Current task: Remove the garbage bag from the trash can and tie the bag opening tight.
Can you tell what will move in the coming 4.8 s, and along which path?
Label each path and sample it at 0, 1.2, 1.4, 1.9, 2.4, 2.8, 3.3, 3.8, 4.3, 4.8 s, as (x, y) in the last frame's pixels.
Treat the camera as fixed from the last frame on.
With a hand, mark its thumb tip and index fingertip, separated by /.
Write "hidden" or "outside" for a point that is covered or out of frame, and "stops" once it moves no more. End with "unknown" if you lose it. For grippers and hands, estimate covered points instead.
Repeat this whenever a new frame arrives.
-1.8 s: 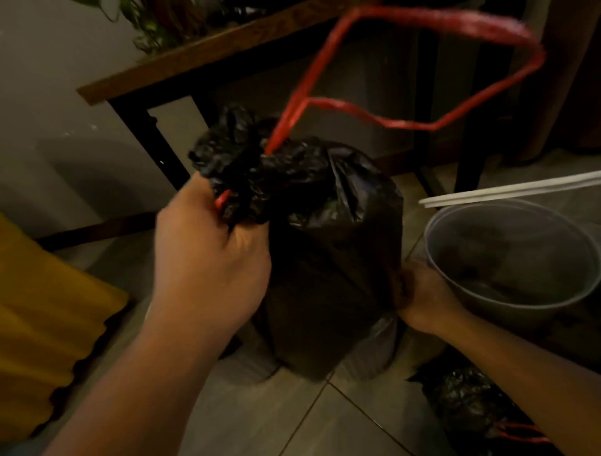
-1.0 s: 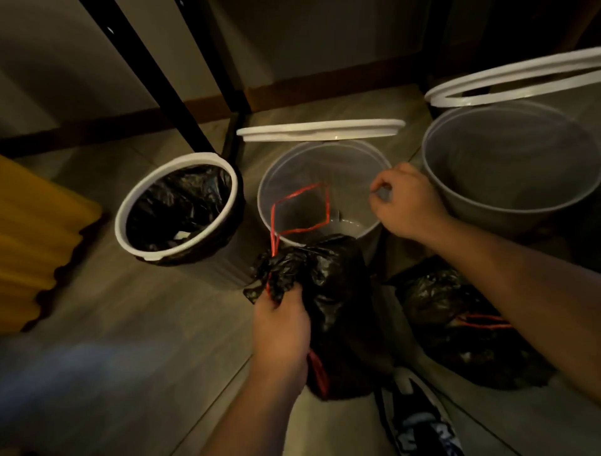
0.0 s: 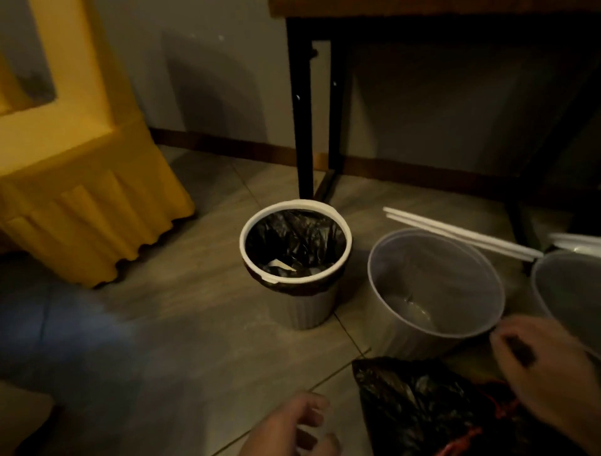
black garbage bag with red drawstring: (296, 246) (296, 246) (296, 246) (291, 251) (291, 248) (293, 245) (297, 248) (299, 246) (297, 245) (292, 263)
white trash can rim ring: (296, 242) (295, 236) (294, 233) (280, 183) (311, 154) (316, 152) (313, 156) stops
left hand: (343, 425)/(332, 401) (251, 260)/(253, 264) (246, 269)/(251, 267) (258, 274)/(252, 271) (254, 276)/(246, 277) (246, 267)/(251, 256) (250, 253)/(254, 226) (257, 233)/(256, 218) (241, 249)/(241, 235) (246, 307)/(255, 286)
right hand: (494, 337)/(497, 339) (271, 278)/(274, 278) (266, 272)/(271, 278) (282, 178)/(285, 161) (332, 139)/(329, 128) (344, 165)/(345, 154) (336, 214)/(341, 216) (339, 215)/(339, 219) (338, 204)/(333, 213) (329, 226)/(330, 228)

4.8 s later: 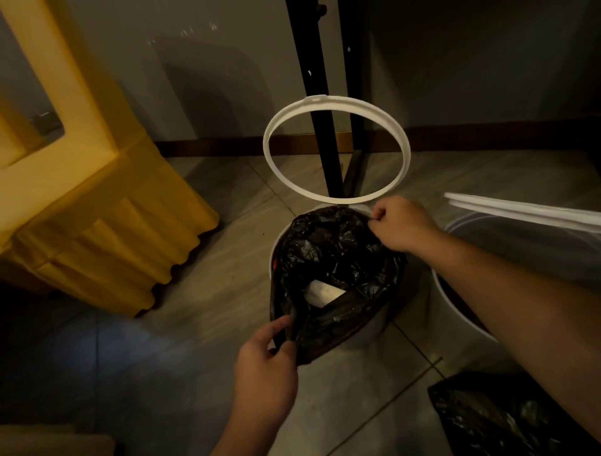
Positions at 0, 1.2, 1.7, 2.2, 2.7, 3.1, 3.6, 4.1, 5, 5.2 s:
black garbage bag with red drawstring: (333, 277) (329, 279) (318, 274) (334, 275) (343, 276) (338, 283) (323, 288) (318, 295) (325, 293) (324, 292)
left hand: (287, 344)/(293, 314) (272, 261)/(273, 265) (264, 244)/(262, 236) (287, 231)/(296, 219) (273, 192)/(307, 203) (276, 182)/(307, 200) (259, 162)/(285, 181) (270, 162)/(289, 176) (251, 194)/(253, 173) (244, 197)/(249, 186)
right hand: (371, 223)/(372, 226) (369, 246)/(363, 233) (347, 219)/(338, 206) (321, 211)/(312, 195) (316, 226)/(310, 208) (298, 272)/(285, 232) (289, 268)/(289, 242) (265, 257)/(270, 256) (290, 254)/(294, 267) (283, 268)/(294, 268)

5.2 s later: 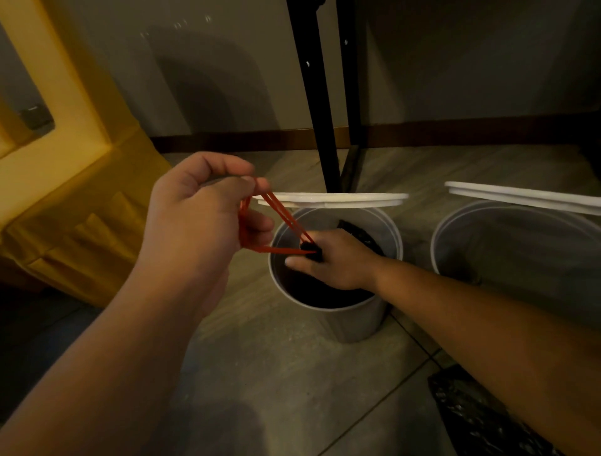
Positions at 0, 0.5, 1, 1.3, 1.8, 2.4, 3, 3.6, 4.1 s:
black garbage bag with red drawstring: (327, 282) (323, 278) (331, 272) (330, 270) (338, 272) (337, 274) (332, 293) (323, 299) (333, 287)
left hand: (246, 183)/(252, 172) (239, 233)/(222, 185) (223, 243)/(214, 258) (223, 199)/(224, 187) (328, 232)/(332, 198) (291, 197)/(316, 213) (312, 244)/(307, 235) (293, 273)/(293, 271) (294, 278)/(301, 266)
right hand: (284, 259)/(295, 259) (281, 218)/(282, 233) (316, 172)/(325, 201) (312, 169)/(323, 185) (306, 181)/(303, 159) (318, 215)/(313, 208) (302, 266)/(278, 228) (294, 256)/(293, 243) (311, 246)/(310, 230)

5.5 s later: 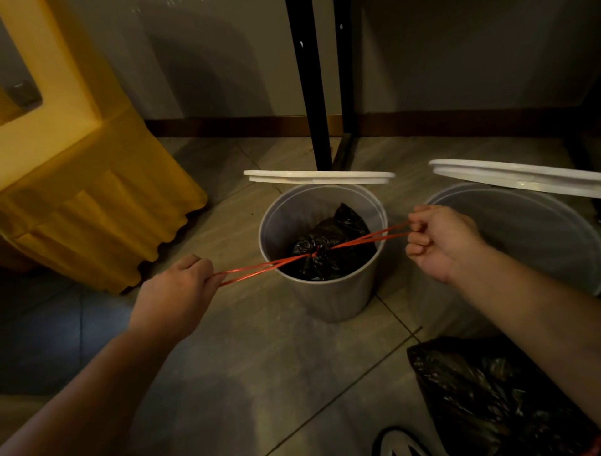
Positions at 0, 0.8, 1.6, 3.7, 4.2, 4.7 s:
black garbage bag with red drawstring: (331, 246) (307, 249) (319, 247) hidden hidden hidden
left hand: (226, 274)/(209, 287) (272, 237)/(282, 248) (277, 194)/(305, 173) unknown
right hand: (409, 224)/(411, 211) (301, 261)/(303, 242) (285, 183)/(265, 176) unknown

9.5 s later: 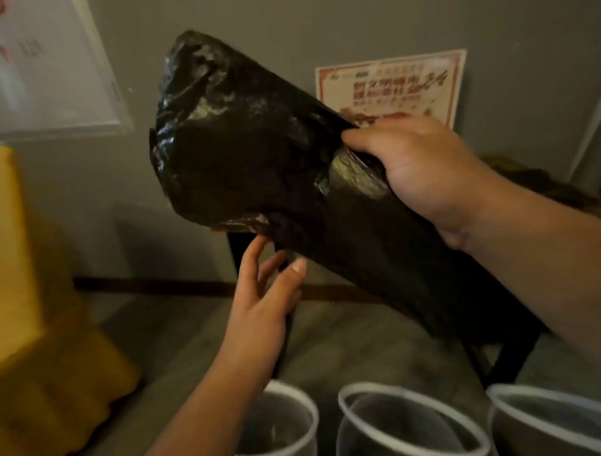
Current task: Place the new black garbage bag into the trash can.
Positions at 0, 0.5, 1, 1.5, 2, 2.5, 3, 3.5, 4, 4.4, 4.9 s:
new black garbage bag: (329, 193) (293, 372) (245, 438) outside (261, 403) (288, 411) (310, 422) (317, 422) (305, 429) (306, 433) (310, 426)
left hand: (309, 262)/(271, 227) (216, 398)/(226, 382) (241, 402)/(256, 405) (228, 407)/(240, 416) (178, 383)/(178, 364) (204, 413)/(196, 399) (206, 429)/(217, 405) (221, 435)/(227, 393) (202, 418)/(201, 408) (192, 428)/(193, 424) (195, 439)/(208, 414)
right hand: (343, 127)/(330, 153) (305, 295)/(294, 303) outside/(246, 431) (294, 432)/(306, 413) outside (396, 402)/(367, 394) (401, 446)/(391, 386) (429, 412)/(421, 387) (402, 430)/(394, 419) (418, 423)/(408, 436) (429, 443)/(419, 426)

